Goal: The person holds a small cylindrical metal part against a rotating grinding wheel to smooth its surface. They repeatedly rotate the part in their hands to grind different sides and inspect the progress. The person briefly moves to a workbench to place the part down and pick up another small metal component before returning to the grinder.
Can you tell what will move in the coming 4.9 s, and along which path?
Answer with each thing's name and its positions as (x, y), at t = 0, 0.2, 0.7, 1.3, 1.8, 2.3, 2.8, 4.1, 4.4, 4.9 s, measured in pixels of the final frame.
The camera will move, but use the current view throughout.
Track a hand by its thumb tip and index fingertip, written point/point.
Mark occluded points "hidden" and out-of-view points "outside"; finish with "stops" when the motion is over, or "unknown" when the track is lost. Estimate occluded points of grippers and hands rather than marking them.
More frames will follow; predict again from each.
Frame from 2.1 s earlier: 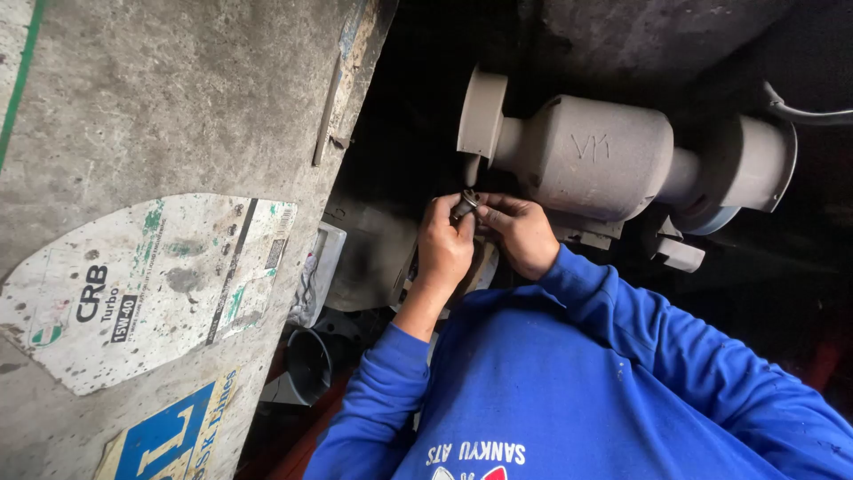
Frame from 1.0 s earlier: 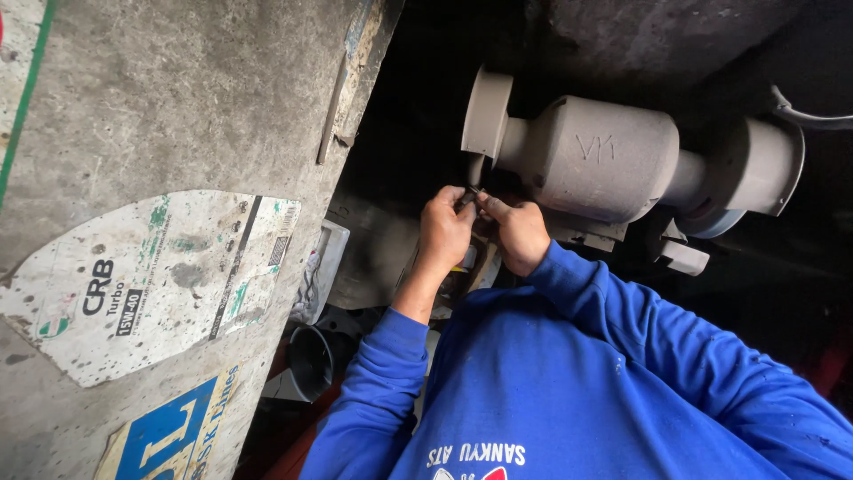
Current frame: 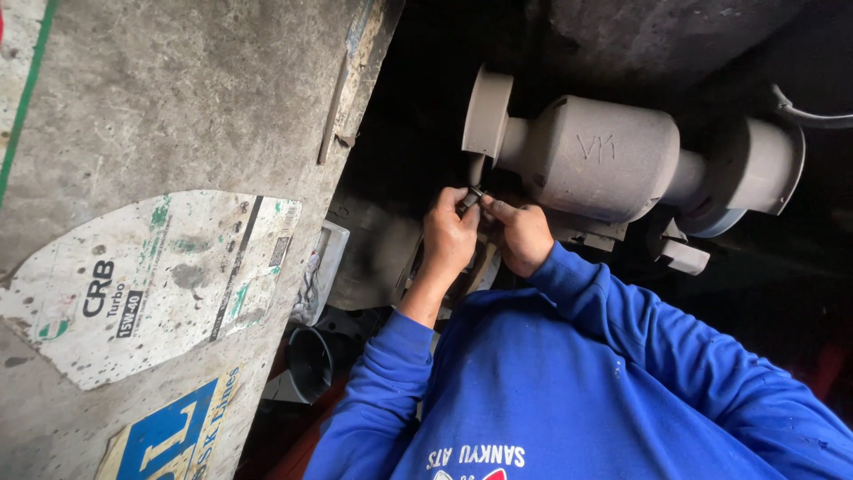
left hand: (474, 205)/(467, 191) (471, 206)/(466, 193) (461, 215)/(464, 191) (470, 212)/(465, 195) (469, 210)/(462, 189) (472, 210)/(466, 192) (452, 225)/(458, 198) (474, 213)/(468, 204) (472, 214)/(465, 198) (461, 215)/(461, 191)
right hand: (478, 195)/(478, 206) (473, 203)/(471, 196) (471, 212)/(475, 192) (466, 195)/(471, 202) (468, 200)/(474, 194) (465, 193)/(471, 202) (464, 226)/(472, 208) (471, 197)/(477, 208) (469, 196)/(474, 203) (462, 214)/(470, 194)

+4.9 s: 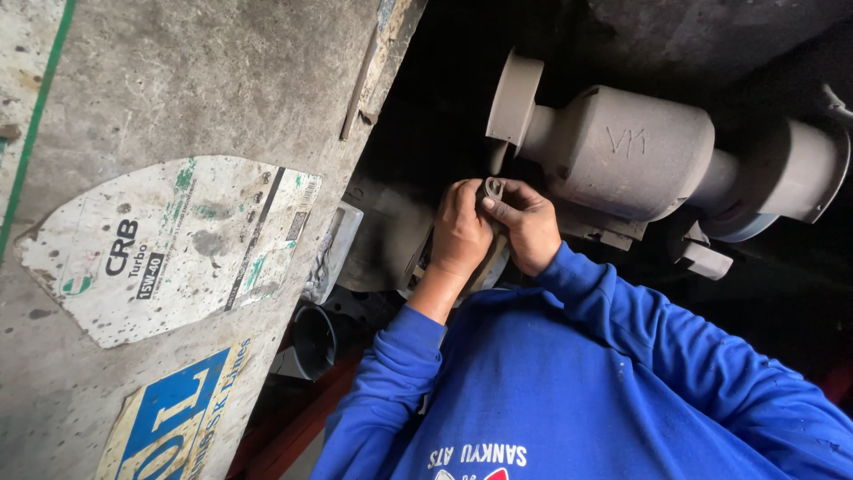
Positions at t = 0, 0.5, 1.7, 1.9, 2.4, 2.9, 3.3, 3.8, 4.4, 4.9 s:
left hand: (479, 202)/(481, 177) (480, 204)/(481, 180) (489, 201)/(484, 186) (482, 198)/(483, 174) (472, 210)/(486, 175) (487, 200)/(484, 179) (480, 200)/(483, 172) (486, 187)/(486, 197) (487, 181)/(490, 195) (490, 180)/(491, 196)
right hand: (481, 200)/(490, 181) (482, 186)/(487, 186) (486, 181)/(492, 196) (487, 191)/(489, 184) (482, 208)/(492, 180) (485, 179)/(489, 190) (484, 189)/(492, 183) stops

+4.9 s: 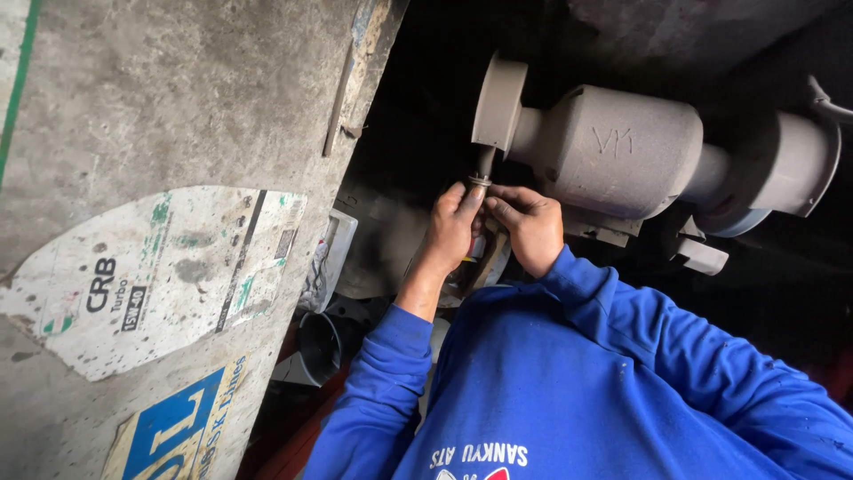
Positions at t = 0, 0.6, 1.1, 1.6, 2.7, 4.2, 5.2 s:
slotted cylindrical metal part: (478, 185) (481, 206) (479, 203) (472, 201) (469, 222) (479, 193) (477, 208)
left hand: (482, 190)/(484, 205) (483, 213)/(483, 186) (482, 212)/(481, 187) (477, 213)/(475, 193) (459, 226)/(457, 209) (479, 209)/(469, 191) (477, 215)/(469, 199)
right hand: (481, 199)/(484, 188) (483, 216)/(486, 197) (484, 216)/(486, 197) (486, 213)/(482, 197) (469, 242)/(469, 206) (475, 190)/(478, 195) (470, 221)/(472, 195)

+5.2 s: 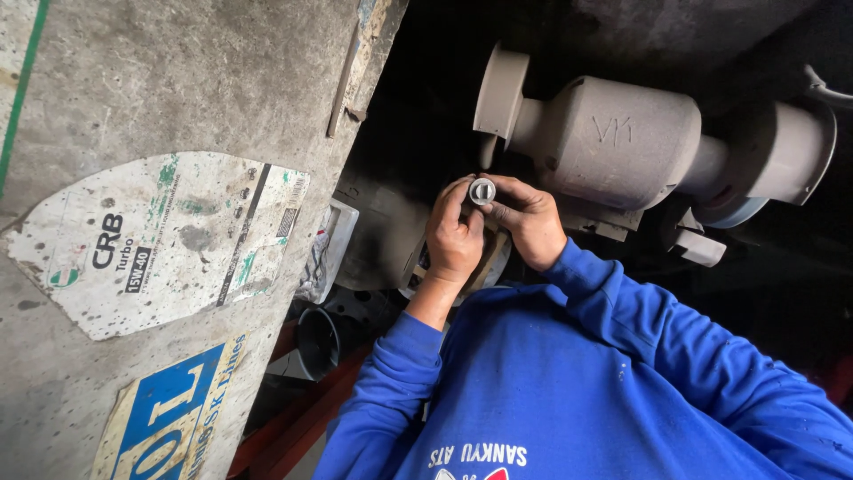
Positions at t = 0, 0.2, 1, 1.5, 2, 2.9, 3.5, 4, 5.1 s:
slotted cylindrical metal part: (481, 192) (479, 193) (486, 183) (483, 183) (485, 210) (478, 202) (476, 190) (479, 183) (522, 226)
left hand: (481, 200)/(474, 182) (475, 200)/(470, 182) (486, 194)/(479, 185) (480, 198)/(473, 177) (481, 223)/(473, 199) (468, 217)/(471, 189) (478, 197)/(486, 203) (477, 183)/(480, 191) (520, 235)/(526, 210)
right hand: (475, 205)/(477, 179) (472, 206)/(474, 180) (481, 177)/(486, 183) (479, 197)/(481, 182) (477, 229)/(477, 190) (477, 220)/(482, 193) (479, 205)/(482, 189) (477, 200)/(481, 185) (526, 243)/(534, 218)

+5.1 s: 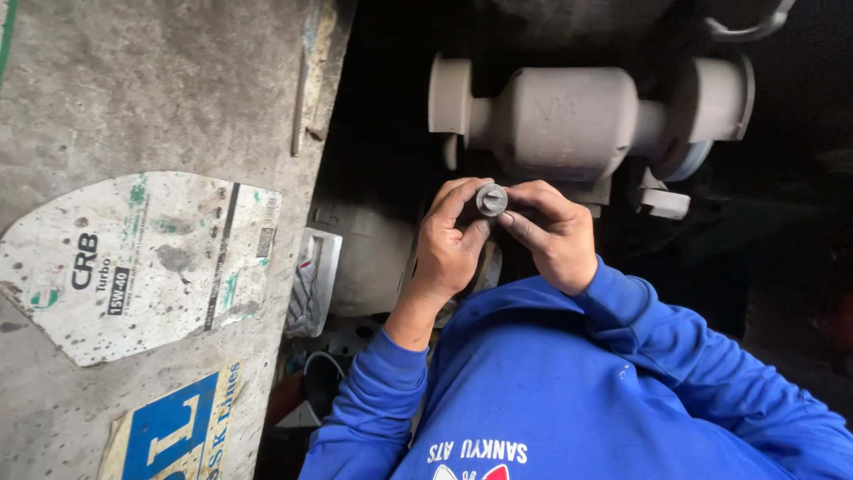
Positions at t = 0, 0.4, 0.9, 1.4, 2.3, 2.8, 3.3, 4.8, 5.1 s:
slotted cylindrical metal part: (490, 201) (647, 260) (835, 447) outside outside outside outside outside outside
left hand: (491, 211)/(490, 185) (666, 286)/(670, 257) outside outside outside outside outside outside outside
right hand: (498, 217)/(500, 193) (671, 289)/(672, 262) outside outside outside outside outside outside outside

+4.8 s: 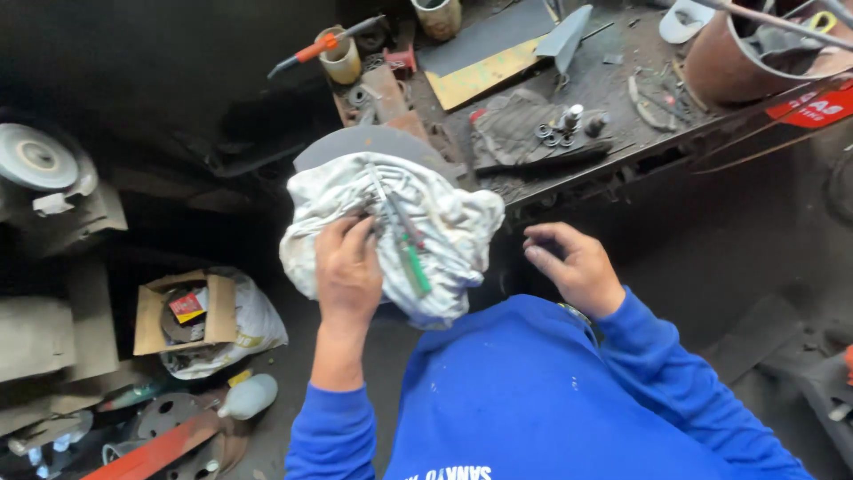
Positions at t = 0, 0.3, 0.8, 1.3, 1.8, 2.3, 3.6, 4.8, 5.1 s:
metal cylinder with toothed collar: (570, 120) (570, 120) (569, 118) (600, 101) (485, 209) (241, 411) outside outside outside
left hand: (370, 233)/(369, 219) (357, 277)/(354, 265) (367, 348)/(367, 341) (355, 341)/(355, 332) (299, 402)/(301, 394) outside outside outside outside
right hand: (527, 251)/(525, 232) (620, 152)/(623, 134) (571, 123)/(573, 110) (616, 95)/(611, 91) (516, 182)/(499, 185) (264, 373)/(247, 385) outside outside outside

